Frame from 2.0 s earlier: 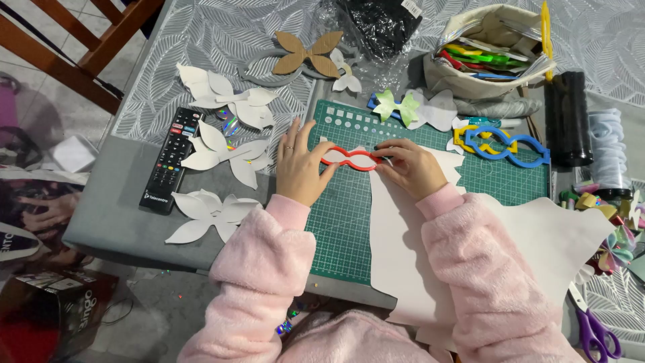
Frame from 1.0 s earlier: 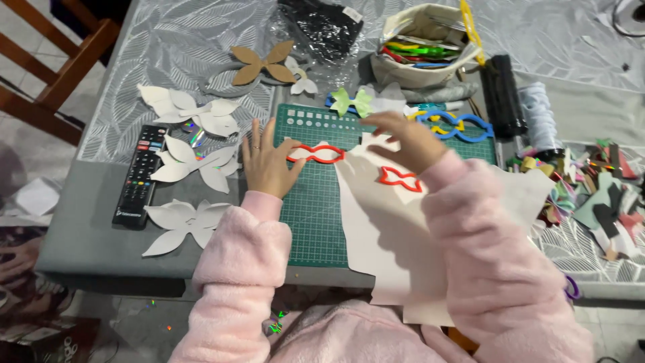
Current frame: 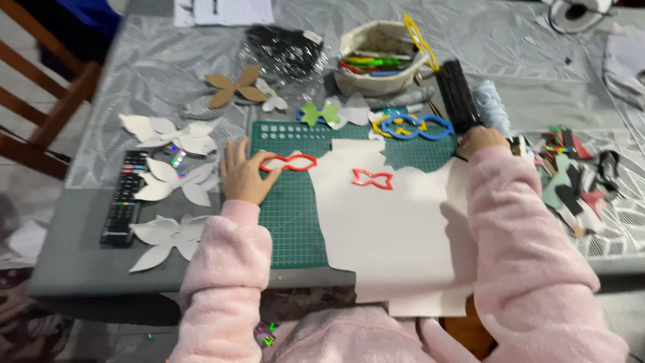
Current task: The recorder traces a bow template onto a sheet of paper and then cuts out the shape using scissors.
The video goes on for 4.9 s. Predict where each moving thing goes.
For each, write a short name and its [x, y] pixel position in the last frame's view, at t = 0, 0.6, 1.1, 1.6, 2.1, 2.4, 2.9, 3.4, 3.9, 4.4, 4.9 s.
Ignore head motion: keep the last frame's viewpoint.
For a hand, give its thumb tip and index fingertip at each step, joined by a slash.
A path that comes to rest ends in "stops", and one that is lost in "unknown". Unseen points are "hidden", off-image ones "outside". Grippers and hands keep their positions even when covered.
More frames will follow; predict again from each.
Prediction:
red rounded bow template: [287, 162] [290, 163] [286, 161] [283, 159] [282, 158] [276, 160] [273, 156] [271, 158] [272, 158] [280, 160] [279, 159]
black pencil: [460, 154] [489, 127] [399, 89] [300, 96] [302, 107] [293, 132] [293, 140] [291, 143] [291, 139] [303, 123] [306, 121]
right hand: [460, 152]/[464, 145] [481, 123]/[494, 127] [383, 107]/[385, 91] [291, 111]/[294, 102] [284, 120]/[296, 112] [272, 142]/[284, 135] [271, 147]/[283, 141] [269, 149]/[281, 142] [270, 146]/[280, 142] [285, 138]/[294, 132] [289, 135]/[298, 130]

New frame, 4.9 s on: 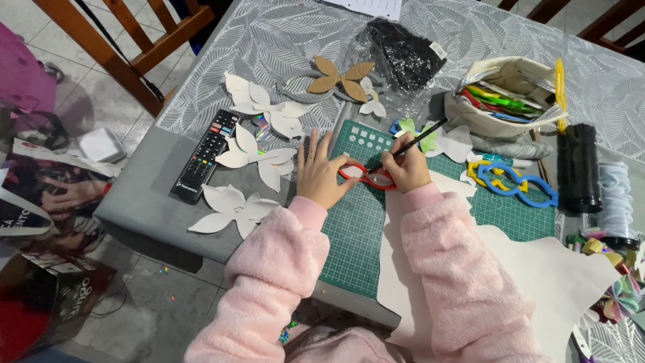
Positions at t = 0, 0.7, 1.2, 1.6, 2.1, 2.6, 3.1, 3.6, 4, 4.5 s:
red rounded bow template: [365, 175] [366, 176] [364, 176] [358, 173] [358, 172] [365, 173] [366, 172] [370, 175] [370, 175] [386, 177]
black pencil: [408, 145] [411, 144] [412, 151] [389, 161] [388, 162] [398, 164] [406, 160] [426, 179] [407, 207] [407, 203]
left hand: [356, 181]/[354, 164] [355, 180]/[353, 163] [357, 181]/[354, 163] [355, 181]/[350, 163] [357, 181]/[351, 163] [359, 178]/[353, 163] [356, 180]/[354, 163] [358, 181]/[354, 164] [358, 182]/[355, 165] [383, 188]/[386, 171]
right hand: [384, 153]/[395, 151] [388, 152]/[399, 151] [375, 161]/[386, 149] [359, 163]/[373, 160] [357, 162]/[372, 161] [370, 164]/[385, 163] [378, 164]/[390, 162] [405, 165]/[405, 160] [389, 186]/[390, 175] [390, 188]/[393, 177]

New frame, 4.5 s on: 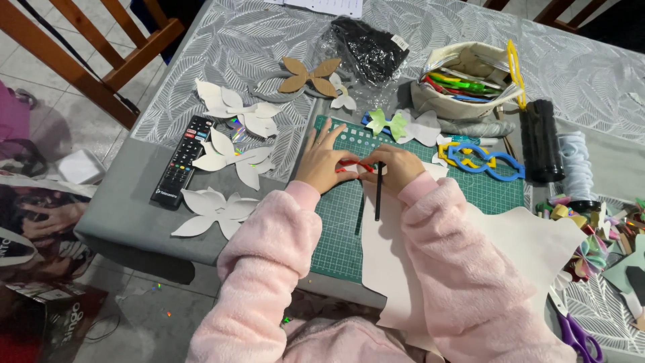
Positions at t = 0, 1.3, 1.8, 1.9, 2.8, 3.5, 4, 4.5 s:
black pencil: [379, 190] [391, 155] [396, 159] [399, 158] [398, 152] [392, 153] [406, 145] [420, 138]
right hand: [362, 177]/[364, 165] [362, 159]/[372, 157] [367, 160]/[378, 158] [371, 161]/[382, 159] [366, 159]/[376, 157] [362, 159]/[372, 158] [376, 160]/[387, 157] [389, 146]/[399, 141]

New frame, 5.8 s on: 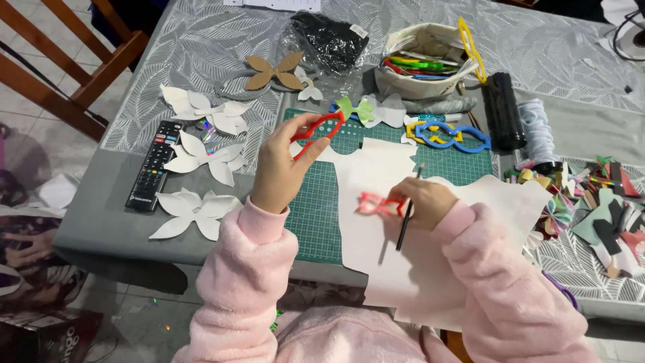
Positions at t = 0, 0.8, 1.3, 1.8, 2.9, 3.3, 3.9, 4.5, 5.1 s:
red rounded bow template: [317, 128] [390, 143] [385, 140] stops
black pencil: [408, 210] [421, 156] [427, 151] stops
left hand: [327, 141]/[317, 117] [397, 155]/[398, 132] [376, 151]/[374, 120] [375, 142]/[372, 125] [377, 141]/[373, 126] [377, 141]/[373, 127] [377, 142]/[374, 128] stops
right hand: [390, 215]/[392, 196] [406, 154]/[405, 140] [411, 147]/[414, 138] [414, 145]/[418, 137] stops

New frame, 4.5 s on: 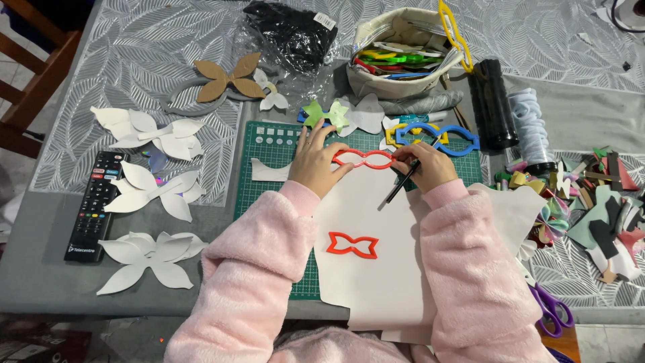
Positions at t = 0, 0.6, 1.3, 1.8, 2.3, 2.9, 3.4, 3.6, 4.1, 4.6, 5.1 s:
red rounded bow template: [363, 158] [362, 160] [363, 161] [359, 161] [353, 161] [350, 160] [357, 161] [359, 161] [360, 160] [354, 161] [353, 162]
black pencil: [409, 173] [408, 174] [420, 164] [403, 128] [383, 147] [382, 145] [395, 131] [402, 128] [406, 126] [388, 146] [386, 147]
right hand: [393, 166]/[398, 154] [392, 167]/[396, 156] [407, 148]/[402, 147] [372, 139]/[385, 134] [353, 151]/[364, 147] [350, 152]/[361, 148] [365, 146]/[377, 143] [370, 144]/[382, 141] [377, 140]/[388, 138] [357, 151]/[369, 147] [355, 153]/[366, 148]

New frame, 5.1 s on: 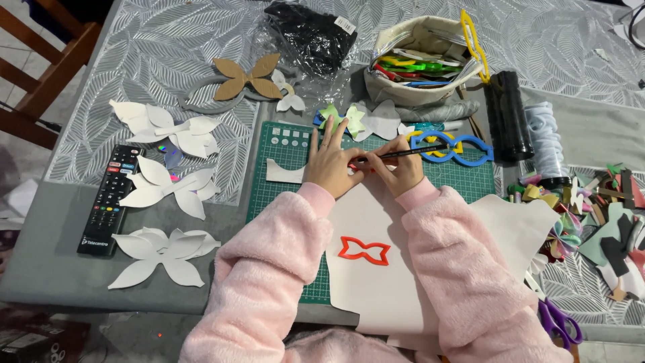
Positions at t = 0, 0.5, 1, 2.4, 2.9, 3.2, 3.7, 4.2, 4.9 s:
red rounded bow template: [368, 165] [374, 165] [376, 165] [379, 164] [378, 164] [379, 163] [379, 164] [379, 164] [315, 107]
black pencil: [403, 152] [415, 157] [424, 153] [446, 148] [435, 151] [430, 151] [448, 145] [450, 148] [482, 147]
left hand: [359, 175]/[362, 158] [369, 171]/[369, 159] [371, 173]/[368, 158] [369, 172]/[368, 157] [370, 173]/[368, 157] [369, 172]/[367, 157] [370, 172]/[367, 157] [369, 173]/[367, 158] [311, 119]/[301, 102]
right hand: [371, 157]/[382, 153] [382, 156]/[396, 156] [390, 156]/[403, 154] [417, 156]/[430, 153] [398, 156]/[410, 154] [397, 156]/[408, 154] [412, 155]/[426, 153] [418, 154]/[432, 152] [437, 144]/[448, 140]

